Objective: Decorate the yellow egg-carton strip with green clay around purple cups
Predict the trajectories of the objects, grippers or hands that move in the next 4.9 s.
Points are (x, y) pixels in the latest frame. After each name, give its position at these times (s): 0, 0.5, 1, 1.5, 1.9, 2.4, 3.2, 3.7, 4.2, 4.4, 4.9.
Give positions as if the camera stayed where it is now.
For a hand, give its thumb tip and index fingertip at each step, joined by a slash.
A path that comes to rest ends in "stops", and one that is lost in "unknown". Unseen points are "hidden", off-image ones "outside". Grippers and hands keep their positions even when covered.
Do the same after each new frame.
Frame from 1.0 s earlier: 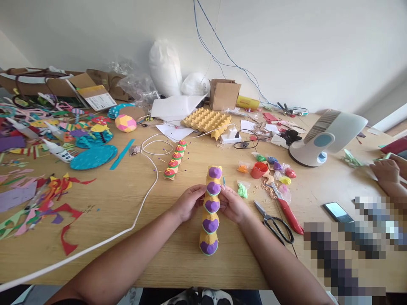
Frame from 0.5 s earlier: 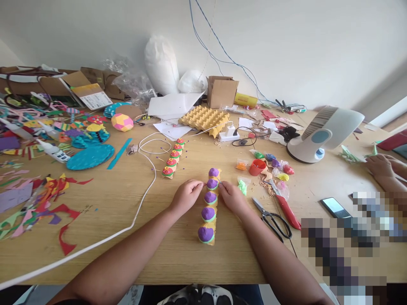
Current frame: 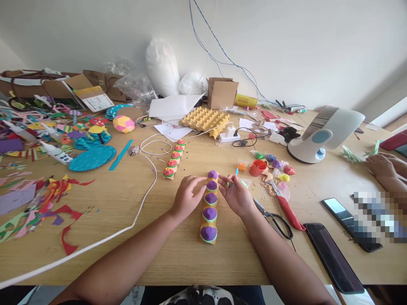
small blue clay tool: (234, 180) (222, 192) hidden hidden hidden hidden (227, 187) hidden hidden hidden hidden
left hand: (204, 186)/(207, 178) (211, 196)/(215, 192) (204, 187)/(202, 188) (210, 195)/(211, 196) (206, 191)/(210, 193) (206, 191)/(210, 192) (210, 195)/(214, 193) (208, 193)/(211, 191) (208, 193)/(210, 190) stops
right hand: (233, 175)/(230, 181) (222, 185)/(215, 198) (231, 186)/(229, 180) (210, 199)/(205, 193) (215, 194)/(213, 198) (218, 188)/(214, 196) (213, 194)/(214, 206) (212, 194)/(211, 190) (213, 193)/(212, 190) (213, 192)/(212, 195) (214, 189)/(213, 194)

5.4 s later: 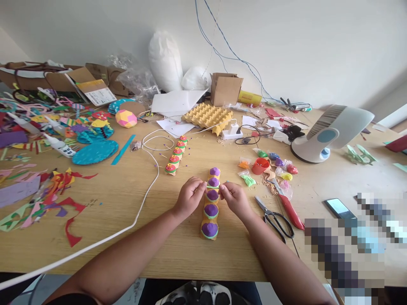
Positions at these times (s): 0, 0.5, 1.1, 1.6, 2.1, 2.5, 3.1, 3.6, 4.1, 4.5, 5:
thin green clay strand: (213, 187) (214, 180) (214, 177) (213, 173) (215, 177) stops
left hand: (206, 184)/(206, 192) (207, 181)/(209, 179) (207, 178)/(207, 177) (208, 172)/(207, 172) (209, 176)/(209, 176) (208, 175)/(209, 176) (208, 175)/(209, 175) (208, 175)/(208, 174) (207, 174)/(209, 174) (205, 174)/(209, 173) (207, 173)/(210, 171)
right hand: (220, 184)/(220, 196) (218, 182)/(219, 183) (218, 179)/(219, 178) (219, 175)/(218, 175) (220, 178)/(219, 178) (221, 178)/(219, 178) (224, 177)/(219, 175) (223, 175)/(219, 174) (225, 175)/(221, 175) (226, 178)/(220, 175) (222, 177)/(218, 175)

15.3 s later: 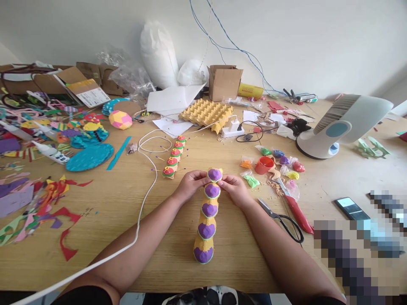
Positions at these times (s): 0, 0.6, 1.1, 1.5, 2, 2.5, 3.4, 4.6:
right hand: (218, 182)/(215, 181) (217, 183)/(216, 184) (215, 183)/(218, 187) (215, 183)/(217, 186) (216, 183)/(215, 184) (217, 183)/(215, 182) (223, 178)/(219, 182) (250, 163)/(246, 167)

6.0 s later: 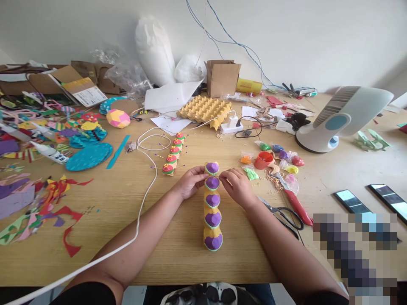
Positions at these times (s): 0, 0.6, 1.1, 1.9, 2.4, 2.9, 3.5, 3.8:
small blue clay tool: hidden hidden hidden (220, 176) (220, 177) (222, 177) (228, 172) (220, 177)
right hand: (221, 178)/(219, 178) (221, 176)/(220, 178) (221, 177)/(221, 179) (221, 178)/(221, 180) (220, 179)/(221, 181) (221, 179)/(222, 180) (227, 172)/(228, 175) (223, 177)/(220, 178)

